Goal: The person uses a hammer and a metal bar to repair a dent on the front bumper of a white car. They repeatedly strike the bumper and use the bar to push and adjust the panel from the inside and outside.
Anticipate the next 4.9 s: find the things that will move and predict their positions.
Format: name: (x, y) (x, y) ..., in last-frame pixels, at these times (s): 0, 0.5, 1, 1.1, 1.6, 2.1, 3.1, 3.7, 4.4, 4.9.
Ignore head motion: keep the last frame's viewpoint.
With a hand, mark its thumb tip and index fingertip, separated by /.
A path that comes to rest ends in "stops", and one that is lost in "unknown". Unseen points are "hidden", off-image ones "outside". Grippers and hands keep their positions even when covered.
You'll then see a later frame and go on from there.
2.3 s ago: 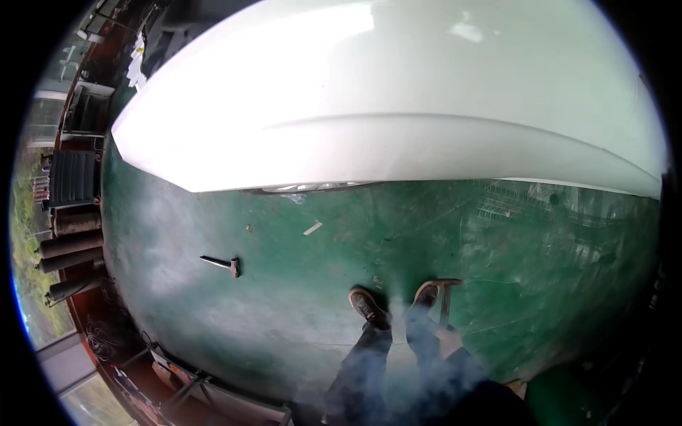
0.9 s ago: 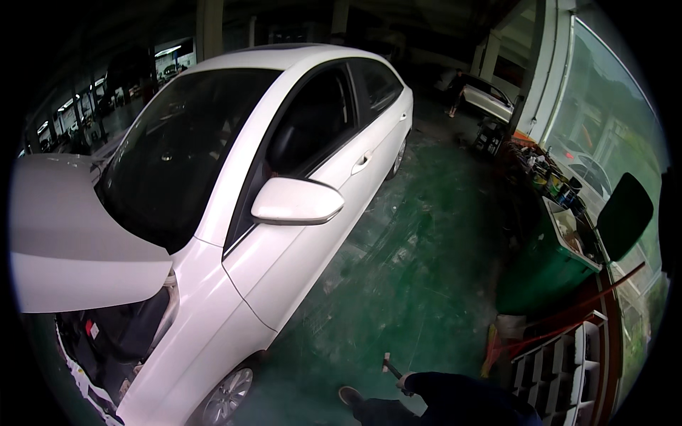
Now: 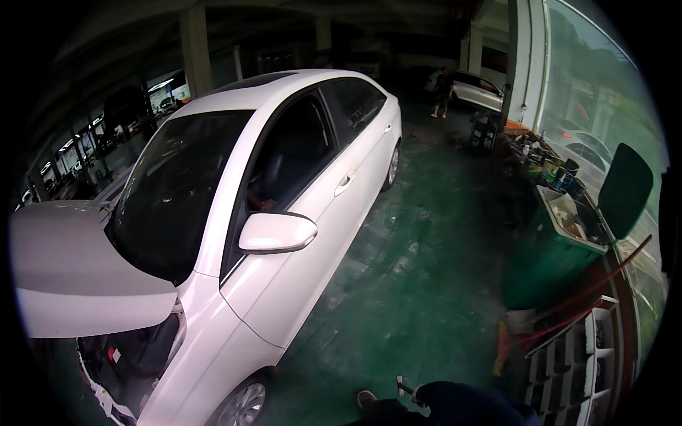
flat-headed body hammer with wooden handle: (407, 389) (397, 376) (374, 381) (370, 382) (351, 380) (340, 377) (324, 367) (328, 365) (332, 360) (287, 386)
left hand: outside outside outside outside outside outside (281, 422)/(258, 420) (306, 408)/(291, 405) (204, 393)/(186, 398) (213, 398)/(196, 394)
right hand: (410, 401)/(414, 403) (409, 386)/(416, 387) (390, 385)/(399, 383) (387, 386)/(396, 384) (368, 387)/(379, 386) (353, 380)/(360, 375) (330, 360)/(333, 356) (335, 357)/(336, 353) (352, 356)/(350, 351) (294, 392)/(289, 383)

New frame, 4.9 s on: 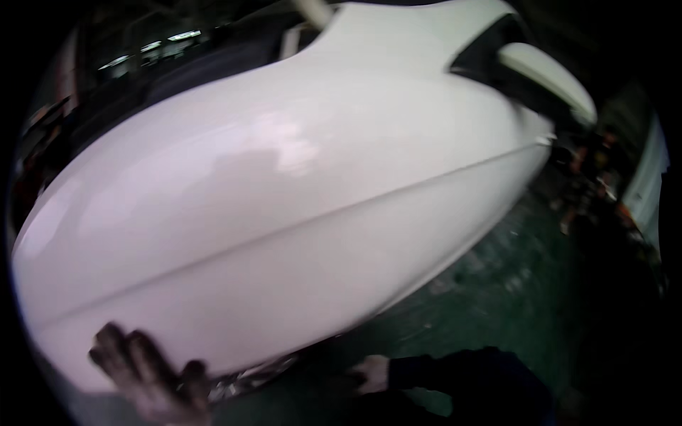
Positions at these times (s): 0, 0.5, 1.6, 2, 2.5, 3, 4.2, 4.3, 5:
flat-headed body hammer with wooden handle: (341, 380) (298, 384) hidden hidden hidden hidden (279, 349) (279, 350) (259, 362)
left hand: (194, 362)/(147, 328) (166, 372)/(99, 344) (154, 309)/(89, 281) (155, 314)/(86, 286) (148, 321)/(83, 284) (195, 334)/(126, 310) (217, 355)/(220, 331) (217, 356)/(222, 330) (223, 387)/(214, 375)
right hand: (352, 395)/(345, 375) (315, 401)/(309, 382) (271, 365)/(261, 355) (253, 377)/(242, 366) (253, 385)/(236, 367) (265, 366)/(256, 358) (276, 352)/(268, 339) (275, 354)/(267, 341) (269, 359)/(262, 348)

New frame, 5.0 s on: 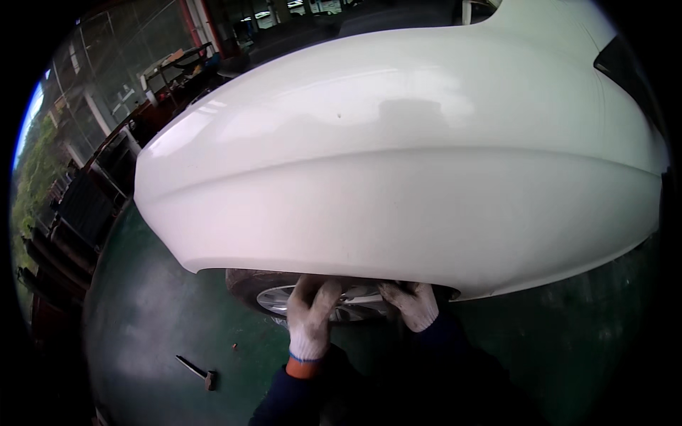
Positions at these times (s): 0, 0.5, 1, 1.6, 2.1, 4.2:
flat-headed body hammer with wooden handle: (373, 284) hidden hidden (405, 285) (414, 344) (476, 274)
left hand: (331, 290)/(329, 277) (349, 219)/(270, 186) (344, 226)/(282, 186) (322, 241)/(268, 206) (384, 234)/(313, 187) (329, 245)/(318, 230)
right hand: (384, 285)/(382, 273) (377, 288)/(374, 276) (386, 286)/(380, 277) (397, 303)/(389, 287) (416, 363)/(407, 343) (462, 307)/(447, 266)

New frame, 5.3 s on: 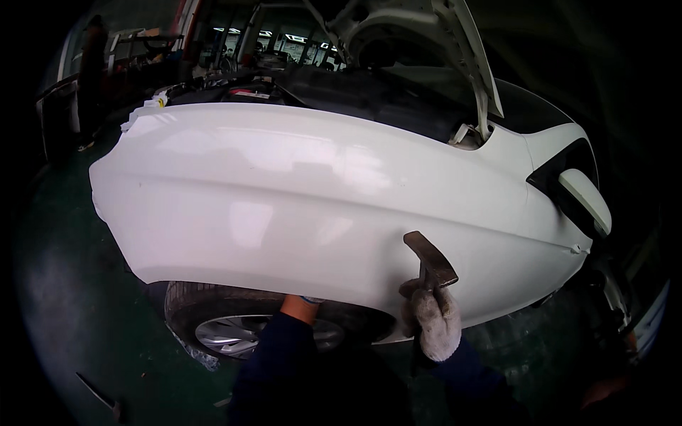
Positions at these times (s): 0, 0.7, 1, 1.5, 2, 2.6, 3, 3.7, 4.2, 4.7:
flat-headed body hammer with wooden handle: (428, 277) (409, 279) (423, 287) (384, 301) (356, 282) (360, 307) (368, 281) (438, 299) (392, 295) (367, 313)
left hand: (344, 253)/(336, 233) (349, 258)/(341, 238) (346, 257)/(338, 237) (339, 260)/(331, 240) (308, 255)/(304, 237) (308, 267)/(303, 245) (313, 261)/(309, 236) (352, 279)/(348, 252) (359, 277)/(353, 250) (328, 280)/(319, 263)
right hand: (418, 297)/(405, 291) (406, 295)/(393, 289) (415, 307)/(405, 296) (381, 318)/(373, 317) (355, 305)/(353, 304) (374, 319)/(367, 309) (372, 308)/(365, 310) (435, 315)/(409, 305) (386, 311)/(382, 308) (371, 336)/(370, 326)

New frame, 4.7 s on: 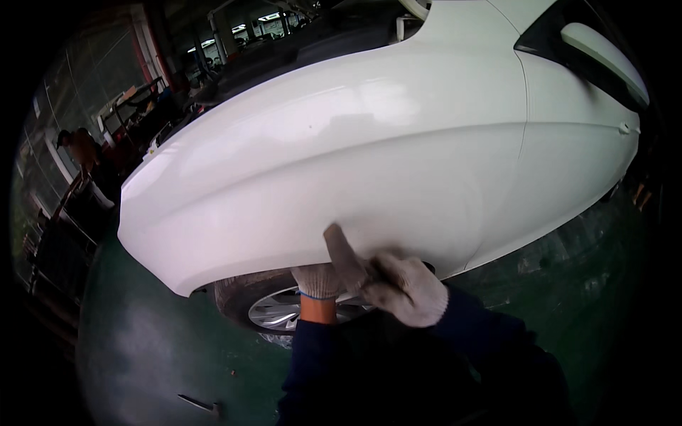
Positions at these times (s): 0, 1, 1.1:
flat-headed body hammer with wooden handle: (358, 268) (332, 305) (337, 307)
left hand: (335, 238)/(318, 226) (274, 266)/(255, 239) (275, 268)/(258, 242)
right hand: (364, 293)/(368, 282) (374, 344)/(378, 323) (376, 344)/(380, 324)

